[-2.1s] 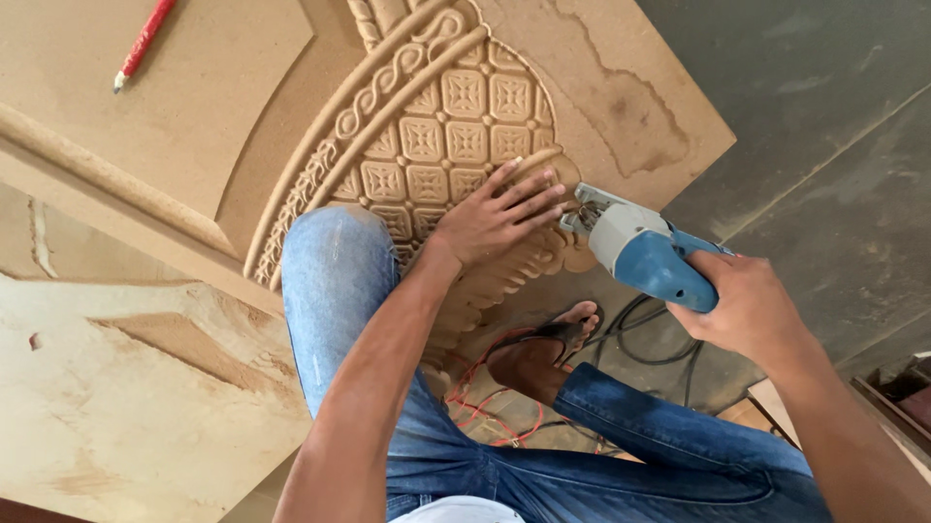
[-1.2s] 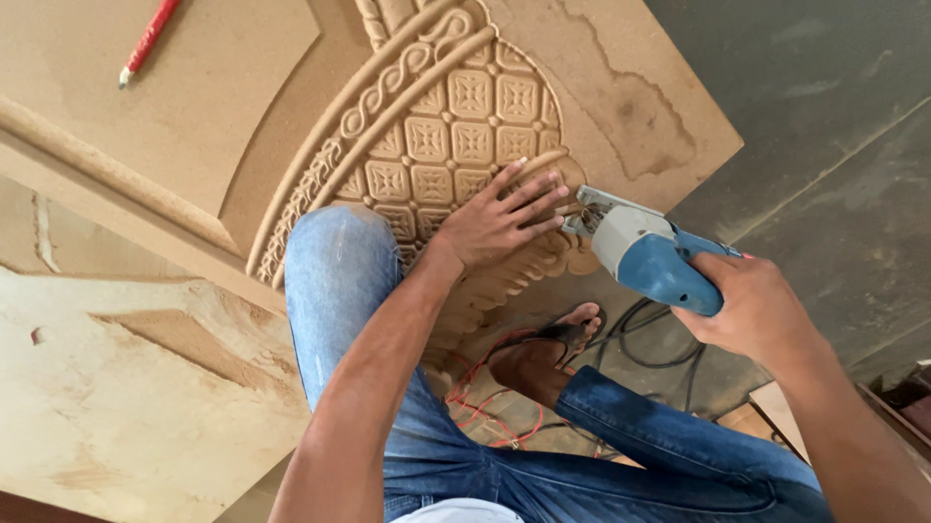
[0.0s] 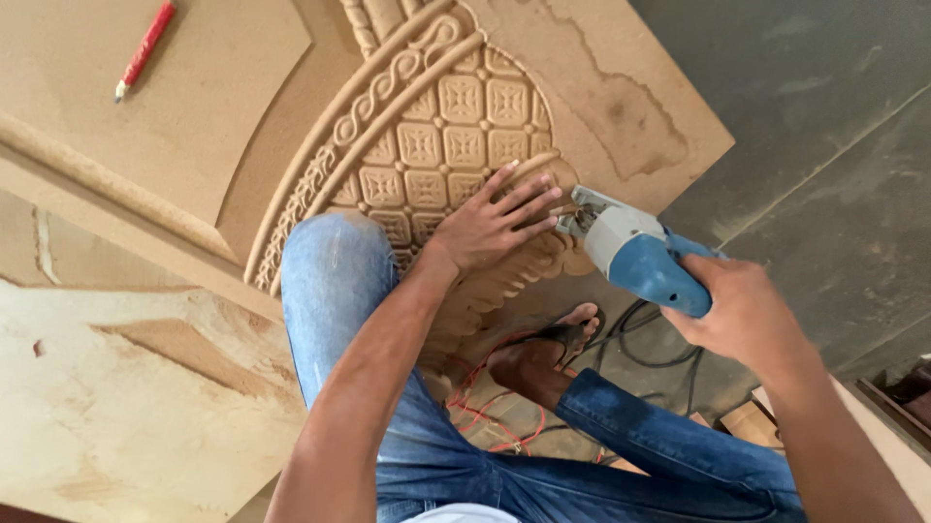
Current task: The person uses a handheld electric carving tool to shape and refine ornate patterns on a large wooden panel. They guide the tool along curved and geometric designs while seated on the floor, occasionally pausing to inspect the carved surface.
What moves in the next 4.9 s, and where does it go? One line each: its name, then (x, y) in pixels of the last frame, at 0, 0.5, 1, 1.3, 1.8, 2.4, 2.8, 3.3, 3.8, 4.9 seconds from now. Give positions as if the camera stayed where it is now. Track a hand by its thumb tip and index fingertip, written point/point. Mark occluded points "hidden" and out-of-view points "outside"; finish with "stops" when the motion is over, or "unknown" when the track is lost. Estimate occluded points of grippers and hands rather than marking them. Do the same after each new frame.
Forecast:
blue and grey electric jigsaw: (644, 260) (638, 261) (627, 265) (624, 264) (613, 271) (601, 279) (597, 281) (597, 270) (600, 270) (600, 251)
left hand: (523, 234)/(556, 216) (522, 232)/(553, 211) (518, 226)/(551, 198) (519, 222)/(552, 192) (518, 220)/(554, 185) (519, 217)/(550, 181) stops
right hand: (666, 304)/(675, 279) (656, 303)/(668, 284) (637, 304)/(653, 286) (635, 304)/(649, 288) (622, 306)/(638, 296) (612, 304)/(629, 294) (609, 304)/(624, 292) (607, 296)/(624, 297) (608, 292)/(628, 292) (600, 284)/(629, 279)

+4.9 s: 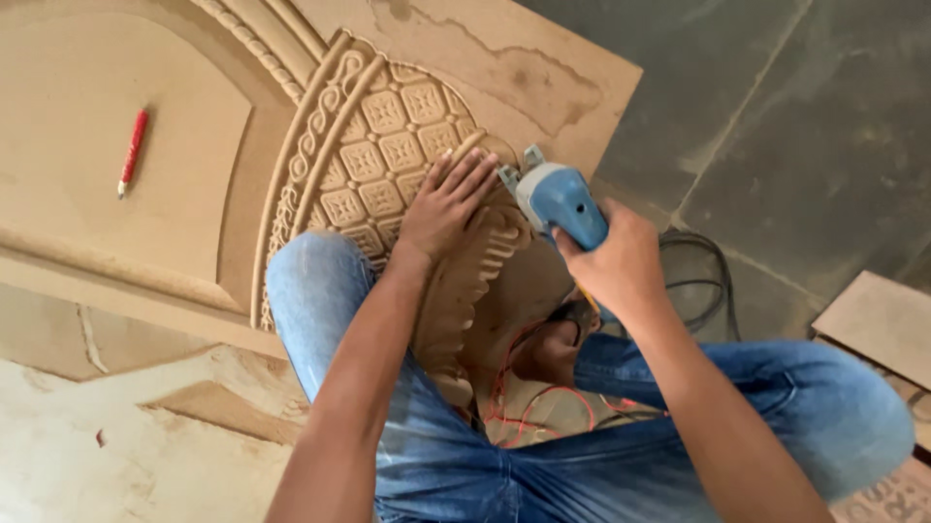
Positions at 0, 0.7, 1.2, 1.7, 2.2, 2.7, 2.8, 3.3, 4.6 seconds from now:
blue and grey electric jigsaw: (563, 208) (558, 197) (595, 217) stops
stained MDF board offcut: (512, 65) (512, 65) (516, 63) (536, 73) (538, 73) (538, 62) (537, 58) (521, 47) (549, 14)
left hand: (484, 209)/(493, 168) (473, 203)/(495, 161) (486, 192)/(509, 155) (496, 176)/(517, 140) (499, 177)/(521, 142) (501, 178)/(523, 143) (502, 179)/(524, 144) (495, 190)/(519, 154) (513, 141)/(537, 100)
right hand: (558, 230)/(586, 220) (542, 221)/(584, 177) (589, 136)/(567, 149) (590, 104)/(566, 117) (593, 92)/(564, 105) (604, 88)/(568, 99) (611, 78)/(572, 88) (626, 75)/(611, 84) (621, 42)/(582, 51)

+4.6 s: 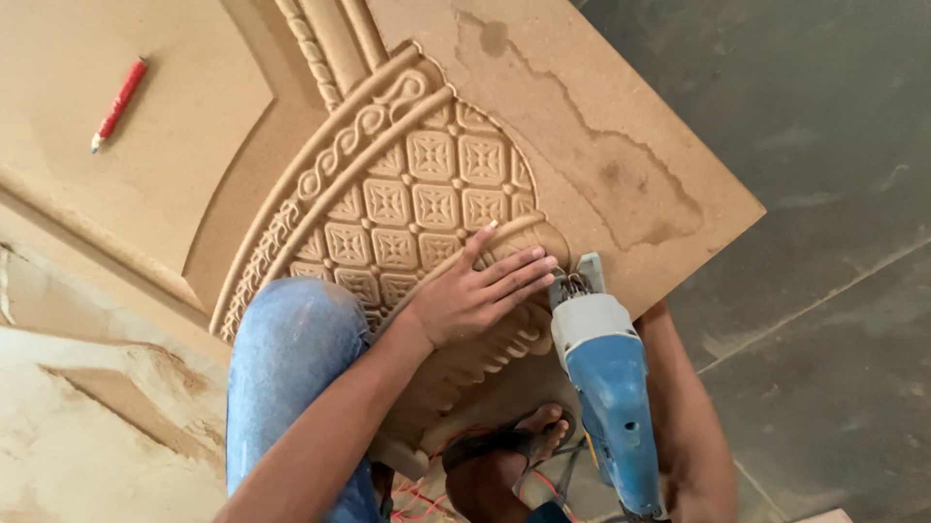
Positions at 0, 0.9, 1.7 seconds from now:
stained MDF board offcut: (599, 151) (587, 158) (575, 161)
left hand: (509, 299)/(551, 272) (502, 304)/(544, 279) (480, 316)/(519, 289)
right hand: (658, 224)/(617, 207) (715, 248)/(666, 225) (707, 265)/(645, 216)

